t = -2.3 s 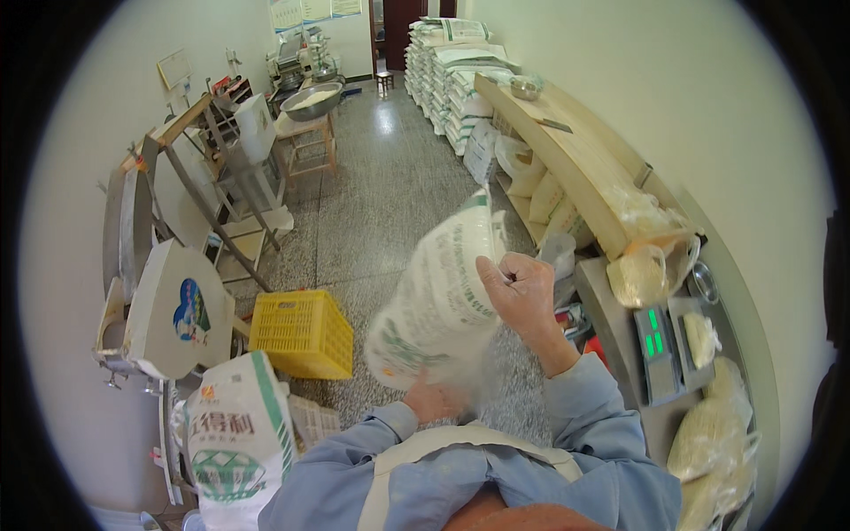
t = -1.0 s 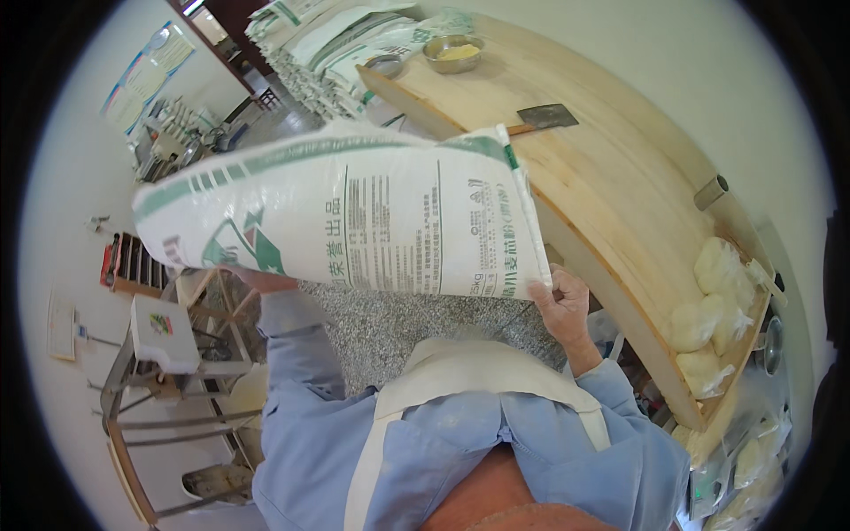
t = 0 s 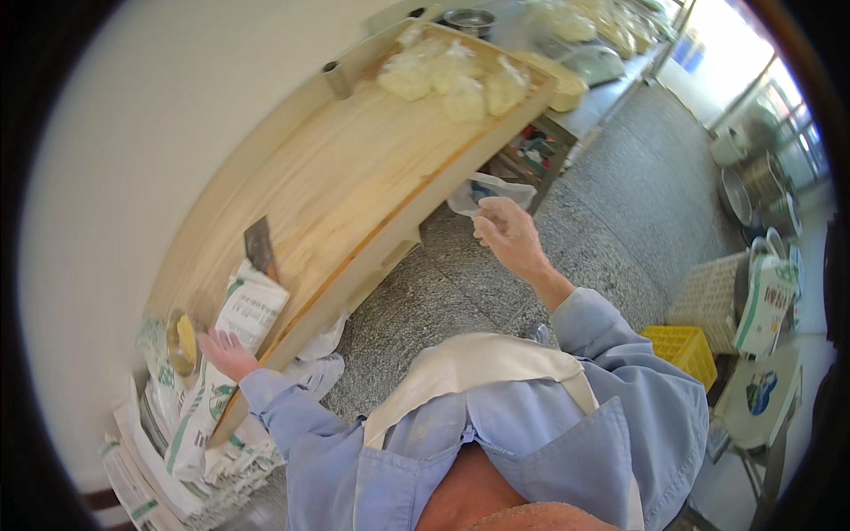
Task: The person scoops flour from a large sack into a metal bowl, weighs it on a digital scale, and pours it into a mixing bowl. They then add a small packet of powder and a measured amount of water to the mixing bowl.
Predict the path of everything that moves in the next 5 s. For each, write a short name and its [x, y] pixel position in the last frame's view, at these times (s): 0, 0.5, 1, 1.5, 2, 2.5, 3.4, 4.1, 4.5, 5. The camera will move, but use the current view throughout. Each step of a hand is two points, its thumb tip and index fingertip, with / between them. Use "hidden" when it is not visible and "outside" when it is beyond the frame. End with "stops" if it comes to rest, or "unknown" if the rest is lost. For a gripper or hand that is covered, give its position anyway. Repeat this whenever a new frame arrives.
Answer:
white powder packet with red logo: hidden hidden hidden [797, 307] [797, 307] [797, 307] [797, 307] [786, 335] [773, 354] [801, 330]
right hand: [481, 220]/[484, 204] [707, 241]/[710, 234] [738, 212]/[740, 210] [758, 210]/[758, 209] [769, 197]/[767, 198] [781, 208]/[779, 208] [798, 237]/[795, 239] [785, 334]/[781, 337] [773, 352]/[769, 357] [806, 335]/[803, 336]

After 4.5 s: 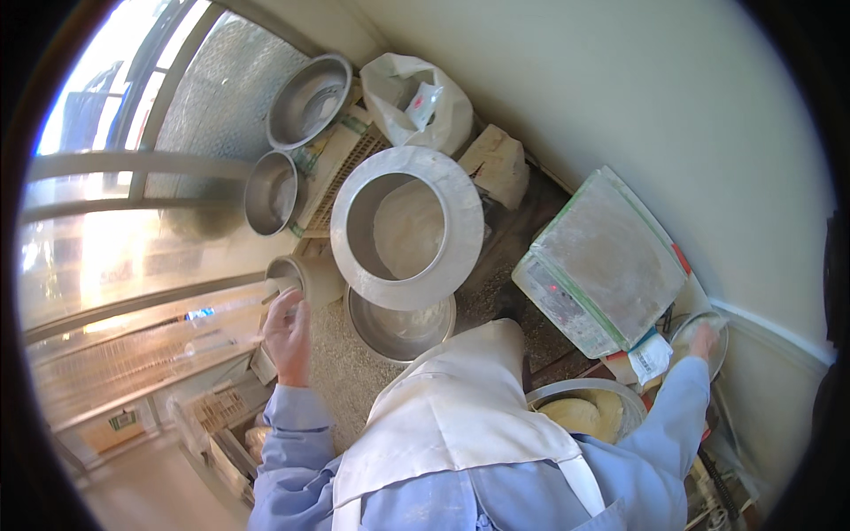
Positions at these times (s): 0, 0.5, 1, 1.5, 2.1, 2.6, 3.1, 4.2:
white powder packet with red logo: [704, 328] [730, 343] [388, 303] [217, 346] [219, 367] [254, 329] [315, 326] [676, 237]
left hand: [306, 304]/[301, 293] [326, 310]/[320, 297] [372, 359]/[316, 298] [256, 354]/[243, 314] [248, 392]/[208, 348] [221, 404]/[181, 359] [213, 373]/[193, 345] [439, 233]/[428, 237]
right hand: [703, 321]/[702, 329] [751, 346]/[744, 342] [451, 313]/[448, 308] [247, 354]/[258, 337] [281, 366]/[269, 333] [290, 349]/[284, 314] [348, 352]/[343, 313] [667, 262]/[652, 221]

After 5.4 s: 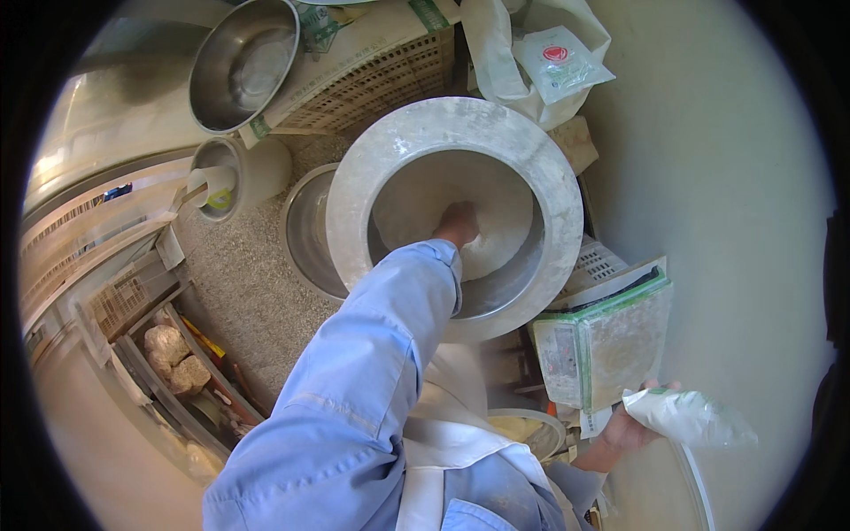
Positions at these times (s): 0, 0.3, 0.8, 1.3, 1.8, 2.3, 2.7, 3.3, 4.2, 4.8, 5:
white powder packet with red logo: [687, 417] [679, 389] [654, 338] [579, 270] [555, 252] [542, 252] [539, 250] [535, 247] [541, 240] [582, 258] [603, 277]
left hand: [476, 225]/[473, 210] [475, 207]/[474, 202] [443, 171]/[486, 173] [434, 167]/[484, 167] [454, 165]/[498, 164] unknown
right hand: [669, 429]/[677, 385] [664, 417]/[675, 363] [636, 386]/[645, 322] [581, 322]/[598, 286] [570, 299]/[587, 277] [565, 299]/[585, 276] unknown

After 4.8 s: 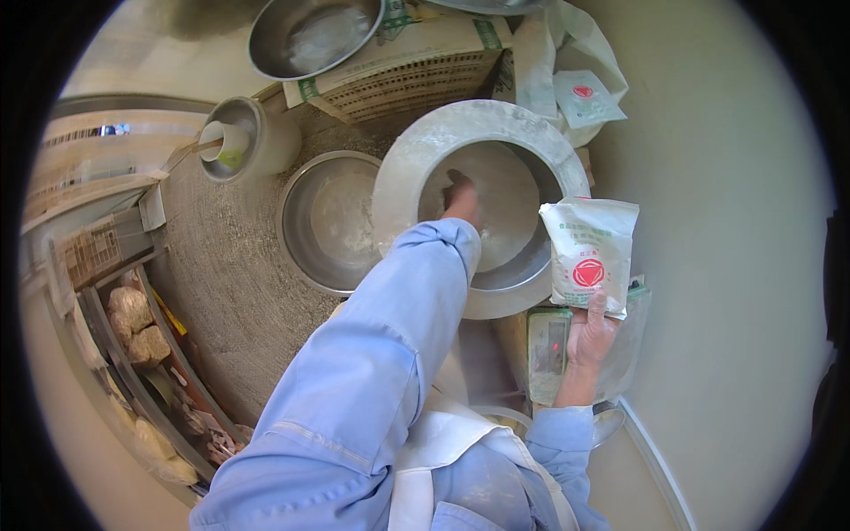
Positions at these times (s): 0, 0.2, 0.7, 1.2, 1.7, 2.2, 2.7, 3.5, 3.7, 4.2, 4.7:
white powder packet with red logo: [588, 255] [603, 274] [601, 294] [602, 269] [571, 250] [561, 246] [563, 246] [572, 247] [567, 248] [562, 247] [575, 246]
left hand: [458, 178]/[451, 191] [472, 213]/[454, 204] [485, 251]/[483, 239] [497, 182]/[514, 184] [501, 169]/[535, 173] [506, 173]/[535, 176] [507, 174]/[536, 177] [508, 174]/[537, 177] [508, 174]/[537, 177] [503, 172]/[534, 176] [500, 172]/[530, 173]
right hand: [598, 293]/[607, 274] [608, 310]/[619, 291] [605, 325]/[616, 310] [611, 308]/[621, 288] [591, 290]/[604, 276] [588, 287]/[602, 274] [589, 288]/[602, 276] [594, 291]/[608, 279] [592, 290]/[603, 280] [586, 288]/[598, 276] [596, 287]/[603, 272]

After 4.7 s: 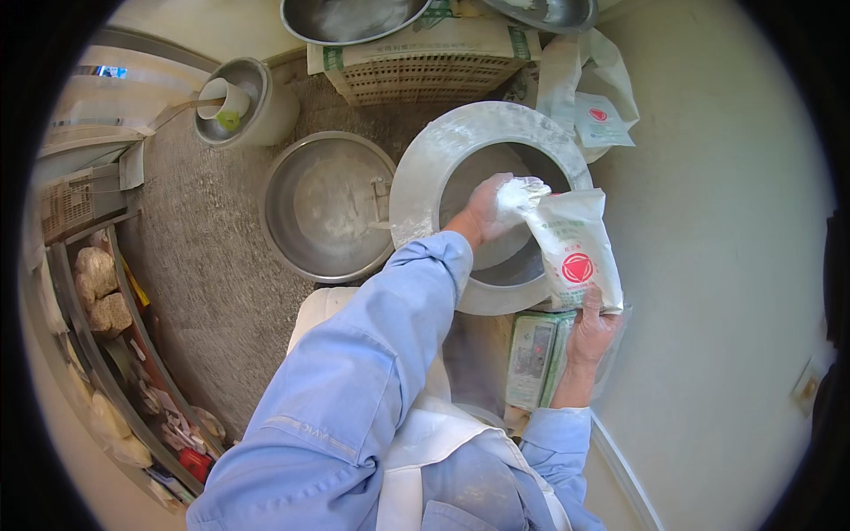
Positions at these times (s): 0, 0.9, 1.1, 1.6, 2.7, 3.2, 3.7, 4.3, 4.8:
white powder packet with red logo: [576, 250] [576, 301] [575, 298] [584, 274] [568, 255] [570, 253] [563, 252] [580, 255] [576, 254]
left hand: [512, 173]/[539, 179] [486, 235]/[495, 221] [481, 240]/[488, 229] [506, 183]/[520, 187] [519, 181]/[545, 188] [521, 182]/[546, 190] stops
right hand: [593, 288]/[599, 276] [588, 328]/[596, 321] [586, 327]/[595, 318] [600, 313]/[606, 300] [589, 299]/[602, 292] [592, 298]/[603, 290] [587, 297]/[600, 291] [601, 300]/[608, 296] [596, 298]/[605, 293]

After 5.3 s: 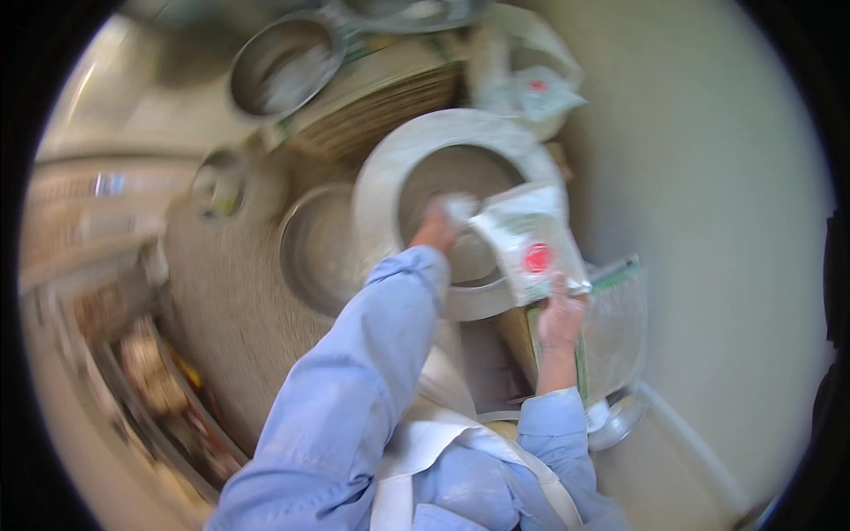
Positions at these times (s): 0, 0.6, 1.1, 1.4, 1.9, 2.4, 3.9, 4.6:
white powder packet with red logo: [531, 242] [612, 338] [619, 415] [610, 422] [603, 428] [615, 420] hidden hidden
left hand: [452, 198]/[461, 201] [368, 206]/[360, 206] [385, 189]/[377, 184] [411, 187]/[402, 181] [445, 223]/[442, 216] [399, 195]/[390, 185] [387, 183]/[380, 158] [297, 116]/[296, 115]
right hand: [553, 274]/[555, 265] [634, 365]/[627, 338] [604, 423]/[610, 427] [595, 430]/[601, 432] [595, 439]/[593, 435] [606, 449]/[602, 449] [617, 375]/[629, 378] [600, 411]/[616, 417]

